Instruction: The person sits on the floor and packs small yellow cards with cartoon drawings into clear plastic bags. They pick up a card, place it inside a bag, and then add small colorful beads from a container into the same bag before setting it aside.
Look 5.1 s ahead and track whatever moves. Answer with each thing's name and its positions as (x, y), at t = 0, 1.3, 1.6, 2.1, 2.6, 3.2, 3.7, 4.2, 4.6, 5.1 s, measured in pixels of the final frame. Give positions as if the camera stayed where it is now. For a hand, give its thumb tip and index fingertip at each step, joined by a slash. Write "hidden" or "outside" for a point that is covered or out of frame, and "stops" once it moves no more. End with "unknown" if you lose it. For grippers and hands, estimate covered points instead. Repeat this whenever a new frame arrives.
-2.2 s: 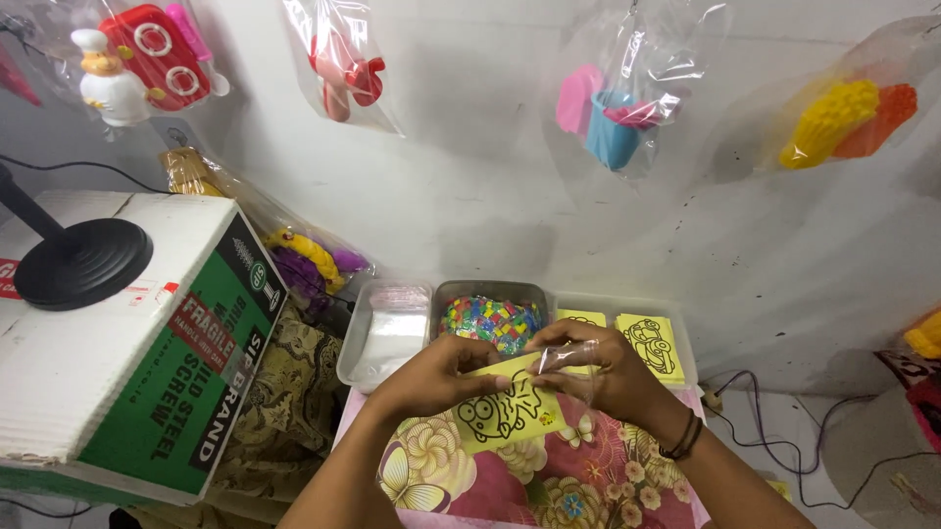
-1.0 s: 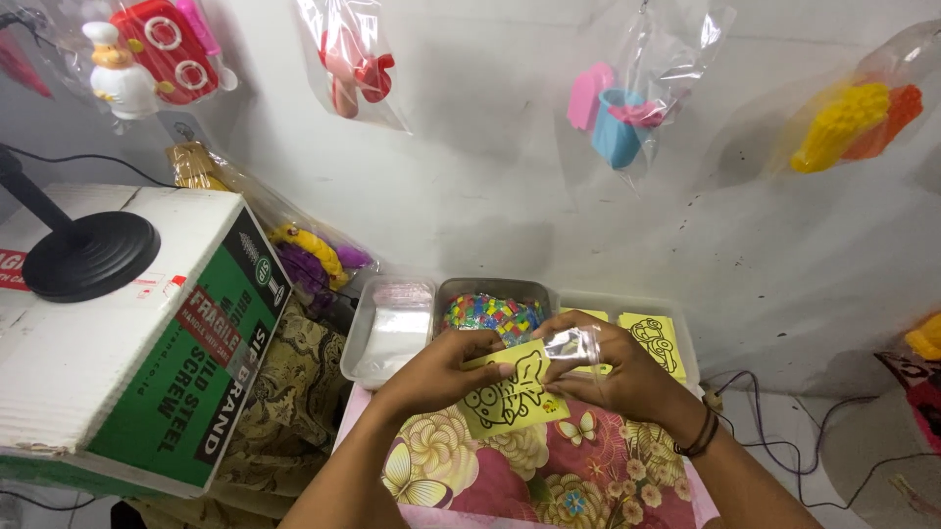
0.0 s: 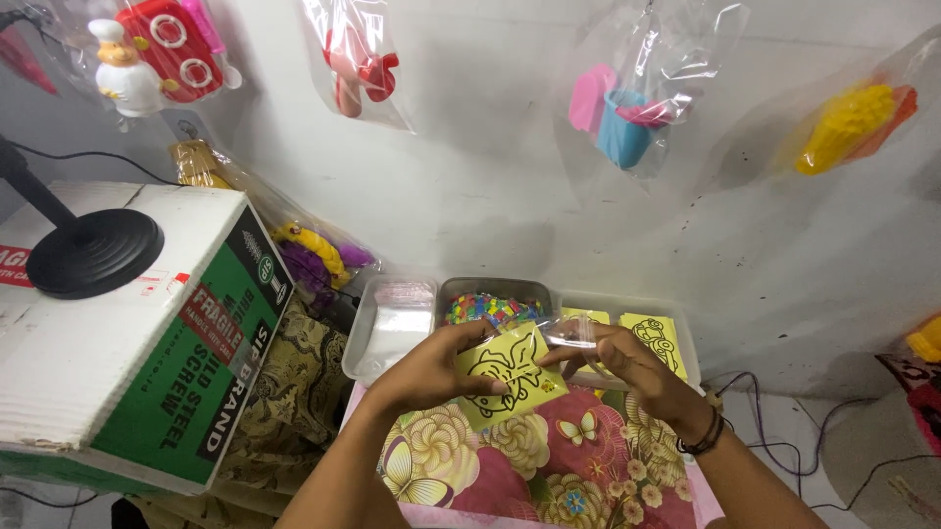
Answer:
yellow card with fish drawing: (510, 376) (510, 367) (514, 367) (513, 342) (525, 327) (537, 316) (532, 312) (539, 315) (535, 316) (532, 312)
clear plastic bag: (537, 363) (530, 355) (533, 352) (531, 337) (540, 325) (549, 315) (547, 313) (557, 318) stops
left hand: (501, 389)/(498, 358) (509, 393)/(505, 351) (511, 393)/(509, 345) (499, 340)/(485, 302) (503, 324)/(503, 312) (533, 363)/(509, 294) (518, 345)/(496, 290) (518, 348)/(492, 285) stops
right hand: (605, 338)/(547, 354) (546, 364)/(537, 356) (554, 350)/(542, 352) (553, 346)/(545, 330) (555, 348)/(551, 307) (559, 341)/(569, 273) (565, 332)/(560, 314) (588, 310)/(562, 332) (600, 298)/(560, 325) (595, 303)/(554, 322)

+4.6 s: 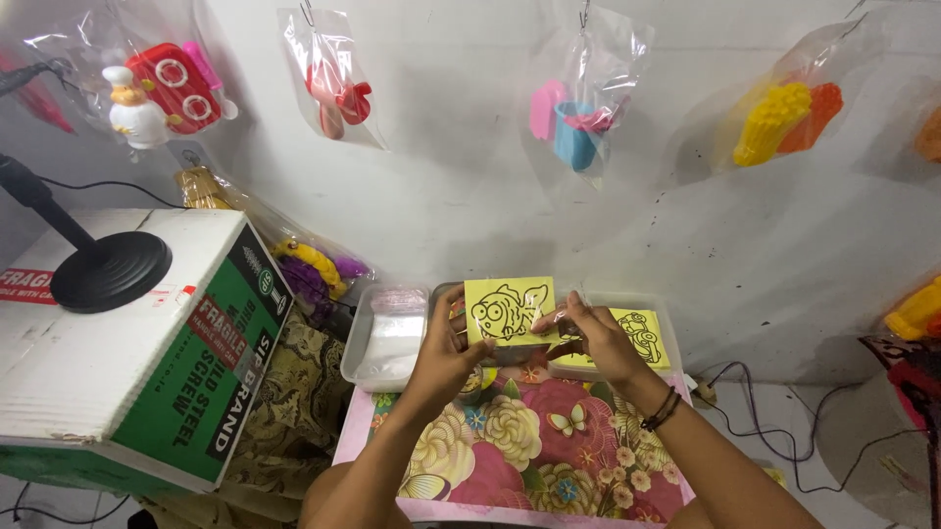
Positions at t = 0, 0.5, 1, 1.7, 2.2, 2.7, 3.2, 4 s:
yellow card with fish drawing: (512, 312) (508, 308) (507, 308) (453, 276) (429, 279) (422, 278) (431, 285) (461, 305)
clear plastic bag: (529, 313) (529, 310) (529, 307) (468, 264) (444, 269) (436, 270) (447, 278) (477, 300)
left hand: (495, 345)/(470, 283) (493, 345)/(471, 285) (490, 339)/(471, 293) (446, 312)/(423, 289) (419, 308)/(396, 283) (408, 306)/(388, 278) (416, 313)/(398, 283) (444, 332)/(421, 295)
right hand: (570, 291)/(536, 319) (565, 295)/(530, 316) (566, 292)/(542, 307) (547, 332)/(541, 310) (501, 364)/(499, 340) (479, 339)/(492, 342) (520, 320)/(507, 313) (578, 282)/(572, 275)

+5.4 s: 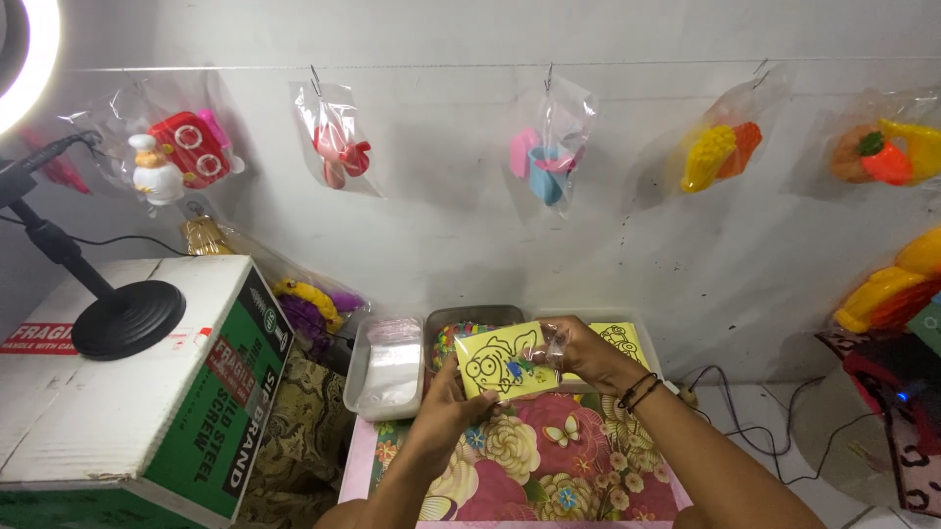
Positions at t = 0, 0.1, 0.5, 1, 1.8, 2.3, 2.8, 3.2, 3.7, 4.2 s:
yellow card with fish drawing: (506, 363) (509, 363) (495, 362) (497, 364) (511, 373) (534, 405) (529, 334) (518, 334) (512, 323) (509, 329)
clear plastic bag: (515, 359) (517, 358) (506, 358) (511, 360) (524, 368) (543, 391) (526, 321) (515, 323) (510, 309) (510, 314)
small bunch of colorful beads: (523, 369) (519, 358) (497, 357) (496, 360) (490, 364) (512, 405) (519, 353) (509, 346) (506, 335) (502, 344)
left hand: (495, 393)/(480, 353) (501, 394)/(486, 357) (489, 362)/(478, 348) (491, 362)/(479, 346) (497, 367)/(494, 355) (509, 396)/(509, 390) (516, 361)/(508, 342) (531, 356)/(512, 334) (523, 338)/(512, 318) (528, 348)/(510, 318)
right hand: (525, 360)/(512, 341) (514, 352)/(510, 346) (518, 345)/(508, 337) (518, 351)/(513, 345) (511, 357)/(518, 363) (537, 372)/(526, 364) (559, 337)/(548, 335) (544, 346)/(544, 342) (545, 338)/(543, 335) (529, 360)/(543, 366)

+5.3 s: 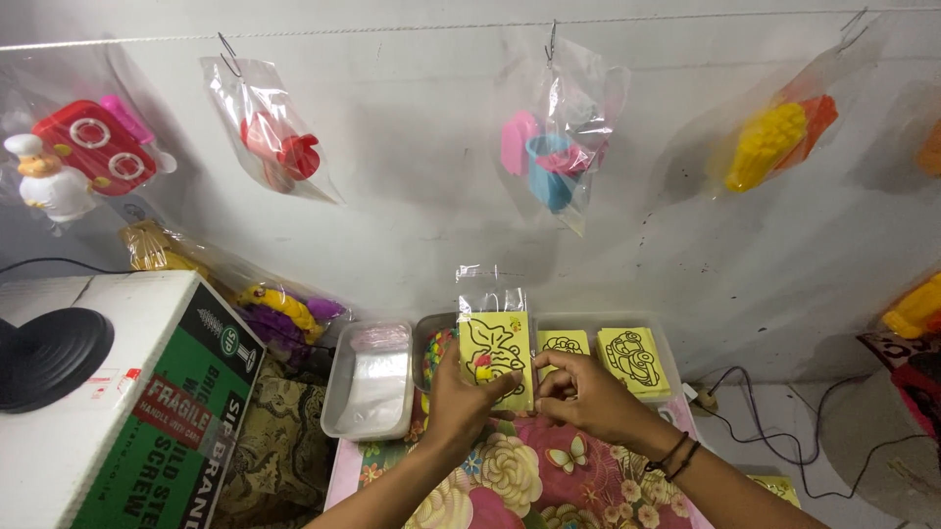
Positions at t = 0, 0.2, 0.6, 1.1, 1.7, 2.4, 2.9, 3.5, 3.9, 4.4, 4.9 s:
yellow card with fish drawing: (496, 360) (498, 359) (497, 357) (496, 358) (499, 359) (496, 359) (503, 361) (520, 391) (516, 394) (520, 414) (524, 390)
clear plastic bag: (494, 341) (496, 340) (496, 340) (495, 341) (497, 341) (494, 341) (501, 345) (517, 374) (511, 379) (518, 397) (521, 381)
small bunch of colorful beads: (485, 372) (487, 371) (488, 371) (488, 372) (488, 374) (489, 374) (494, 376) (508, 413) (506, 418) (506, 436) (509, 407)
left hand: (519, 373)/(492, 345) (523, 379)/(491, 340) (523, 375)/(492, 339) (522, 377)/(492, 344) (524, 378)/(494, 341) (523, 378)/(494, 344) (529, 387)/(499, 339) (478, 351)/(489, 351) (476, 353)/(489, 362) (491, 362)/(501, 369) (485, 358)/(475, 344)
right hand: (534, 405)/(526, 367) (532, 403)/(528, 370) (536, 392)/(526, 367) (536, 390)/(530, 377) (529, 392)/(528, 368) (526, 400)/(523, 358) (535, 379)/(540, 377) (542, 398)/(566, 393) (541, 399)/(558, 397) (543, 382)/(540, 343) (552, 365)/(543, 356)

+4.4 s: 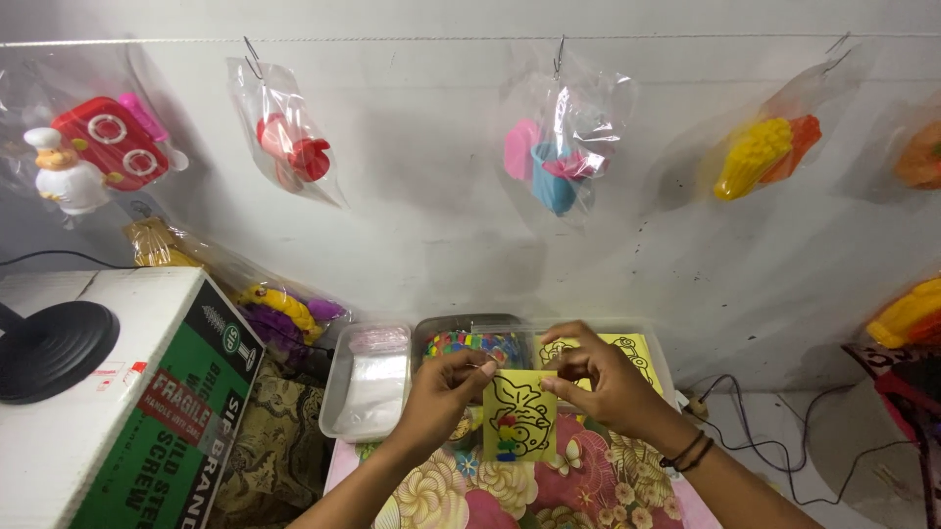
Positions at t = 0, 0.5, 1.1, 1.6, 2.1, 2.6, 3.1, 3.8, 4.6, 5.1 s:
yellow card with fish drawing: (520, 414) (525, 391) (527, 383) (526, 391) (527, 403) (531, 410) (526, 411) (544, 419) (528, 413) (529, 412)
clear plastic bag: (519, 398) (522, 382) (527, 382) (526, 391) (527, 403) (531, 410) (526, 411) (544, 419) (528, 413) (529, 412)
small bunch of colorful beads: (507, 436) (510, 407) (513, 399) (513, 407) (513, 424) (517, 432) (511, 432) hidden hidden hidden
left hand: (493, 362)/(503, 371) (488, 359)/(478, 345) (493, 363)/(493, 359) (489, 362)/(485, 369) (483, 358)/(485, 370) (484, 359)/(484, 379) (483, 359)/(476, 382) (519, 391)/(529, 404) (507, 394)/(529, 397) (508, 405)/(528, 385)
right hand: (543, 384)/(540, 346) (552, 367)/(544, 358) (554, 363)/(546, 363) (551, 362)/(549, 373) (552, 368)/(548, 377) (555, 363)/(562, 387) (551, 365)/(569, 393) (549, 371)/(575, 408) (552, 361)/(545, 361) (553, 380)/(549, 383)

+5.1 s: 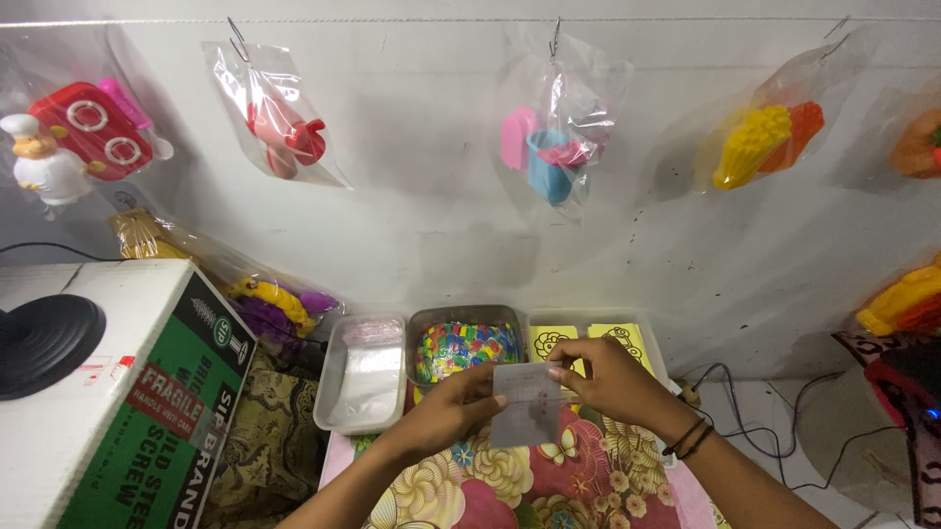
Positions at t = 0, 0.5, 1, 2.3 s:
left hand: (505, 398)/(524, 378) (494, 375)/(509, 395) (503, 370)/(515, 378) (491, 364)/(489, 349)
right hand: (549, 372)/(546, 375) (548, 377)/(546, 382) (513, 412)/(507, 367) (544, 367)/(537, 326)

